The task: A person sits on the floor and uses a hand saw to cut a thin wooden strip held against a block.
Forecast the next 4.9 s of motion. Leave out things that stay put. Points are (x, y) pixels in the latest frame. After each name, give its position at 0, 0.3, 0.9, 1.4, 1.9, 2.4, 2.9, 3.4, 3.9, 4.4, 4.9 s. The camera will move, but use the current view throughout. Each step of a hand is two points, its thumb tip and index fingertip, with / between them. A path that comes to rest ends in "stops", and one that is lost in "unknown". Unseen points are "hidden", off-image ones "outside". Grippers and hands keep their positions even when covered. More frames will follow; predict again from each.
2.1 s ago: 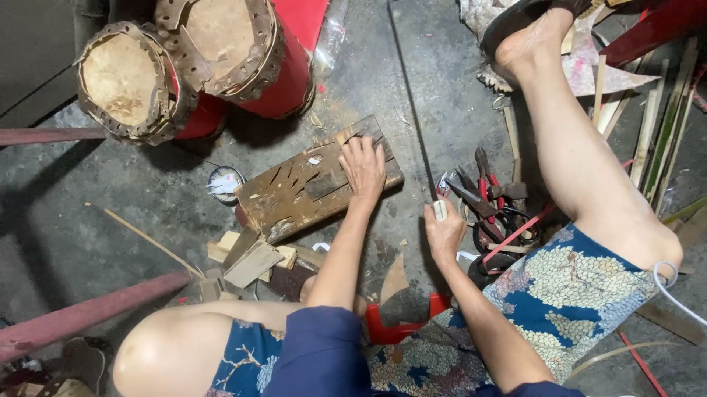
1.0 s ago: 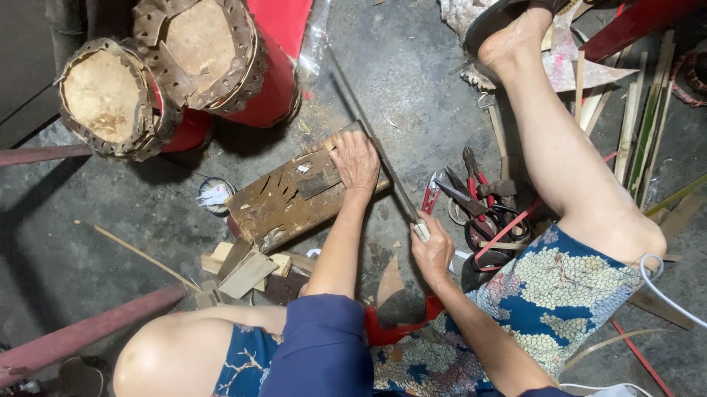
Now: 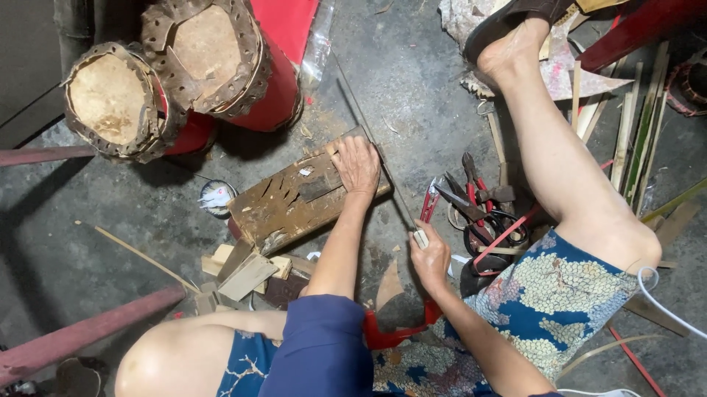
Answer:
hand saw with pale handle: (377, 148) (372, 141) (377, 148) (371, 138) (368, 133) (375, 144) (377, 146) (375, 144) (370, 132) (368, 137) (377, 150)
right hand: (411, 236)/(412, 224) (405, 226)/(406, 212) (406, 230)/(409, 217) (402, 218)/(405, 205) (400, 214)/(402, 201) (403, 227)/(407, 214) (405, 232)/(407, 219) (401, 226)/(404, 214) (398, 208)/(402, 196) (399, 213)/(403, 201) (404, 235)/(408, 222)

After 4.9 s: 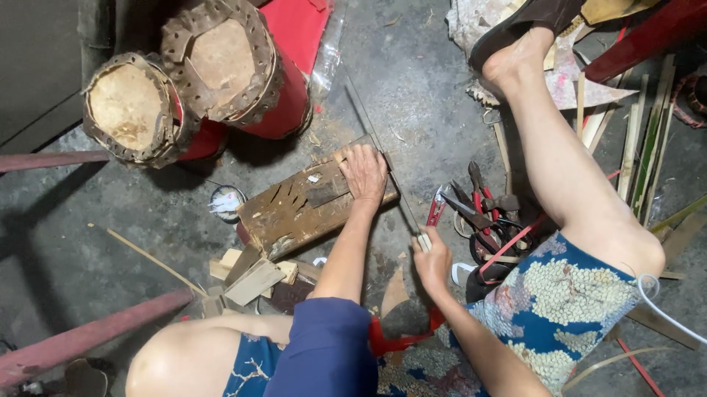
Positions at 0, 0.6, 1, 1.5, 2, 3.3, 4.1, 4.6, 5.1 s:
hand saw with pale handle: (383, 157) (377, 145) (380, 146) (378, 135) (380, 142) (385, 148) stops
right hand: (409, 240)/(413, 228) (407, 220)/(411, 207) (407, 224)/(412, 212) (405, 213)/(411, 202) (409, 222)/(415, 210) (413, 234)/(419, 223) (413, 234)/(419, 221) (412, 237)/(417, 226) (412, 229)/(418, 218)

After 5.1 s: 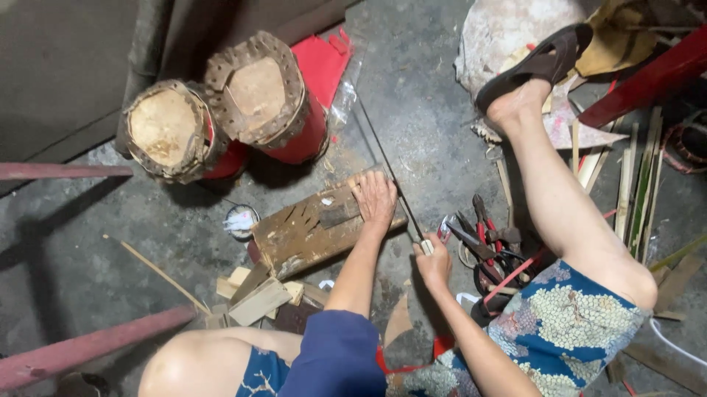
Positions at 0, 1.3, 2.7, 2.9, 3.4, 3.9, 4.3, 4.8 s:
hand saw with pale handle: (390, 169) (388, 171) (394, 182) (387, 172) (392, 180) (394, 181) (397, 183) (389, 172)
right hand: (415, 246)/(421, 236) (414, 240)/(419, 230) (418, 262)/(423, 250) (411, 242)/(417, 231) (418, 260)/(424, 249) (422, 262)/(425, 253) (420, 263)/(427, 253) (418, 246)/(424, 233)

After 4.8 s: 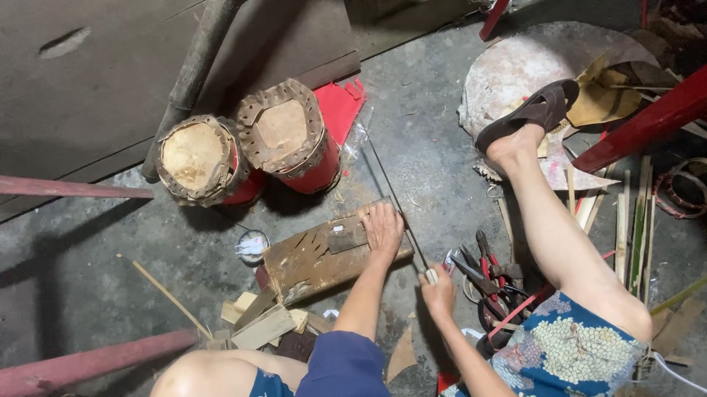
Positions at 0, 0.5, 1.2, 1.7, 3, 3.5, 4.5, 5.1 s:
right hand: (422, 277)/(429, 264) (419, 275)/(425, 265) (426, 276)/(432, 267) (421, 275)/(426, 262) (426, 290)/(431, 280) (426, 289)/(434, 279) (422, 279)/(428, 265) (429, 296)/(435, 285)

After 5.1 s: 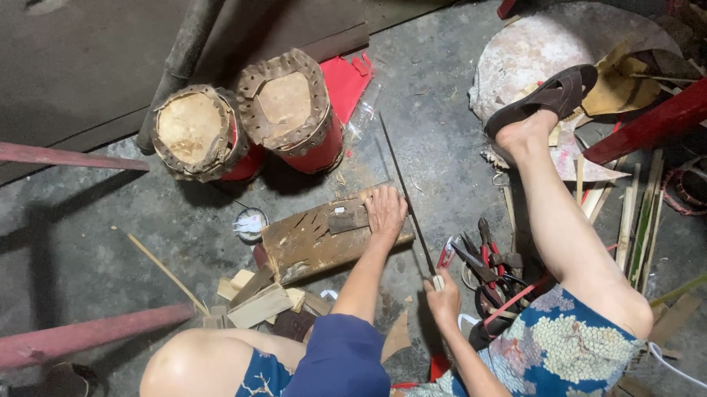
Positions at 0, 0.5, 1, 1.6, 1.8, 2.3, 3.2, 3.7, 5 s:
hand saw with pale handle: (407, 198) (403, 184) (400, 180) (408, 197) (398, 176) (405, 194) (403, 196) (400, 188) (400, 177)
right hand: (427, 283)/(433, 272) (420, 267)/(427, 258) (418, 264)/(425, 253) (423, 279)/(431, 269) (417, 259)/(424, 249) (422, 277)/(429, 267) (422, 278)/(428, 267) (421, 267)/(429, 258) (418, 262)/(424, 253)

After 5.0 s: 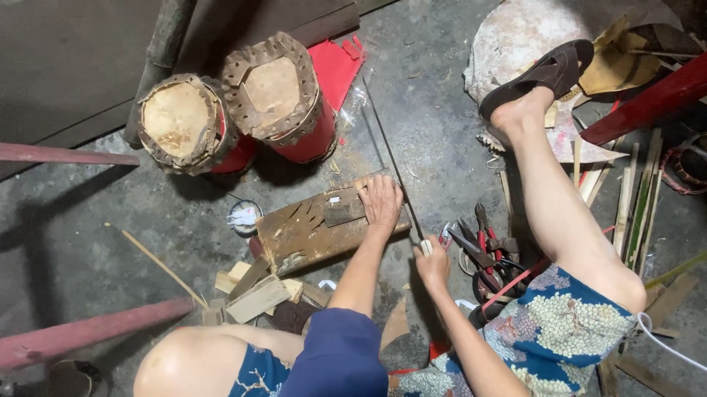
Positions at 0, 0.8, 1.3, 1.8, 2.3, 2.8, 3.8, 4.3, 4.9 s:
hand saw with pale handle: (394, 165) (394, 171) (397, 180) (404, 191) (402, 181) (402, 185) (404, 189) (403, 185) (400, 177)
right hand: (415, 249)/(421, 240) (414, 254)/(420, 243) (419, 264)/(426, 256) (424, 275)/(429, 264) (419, 265)/(426, 255) (424, 269)/(429, 258) (422, 272)/(427, 264) (421, 267)/(429, 258) (419, 258)/(426, 249)

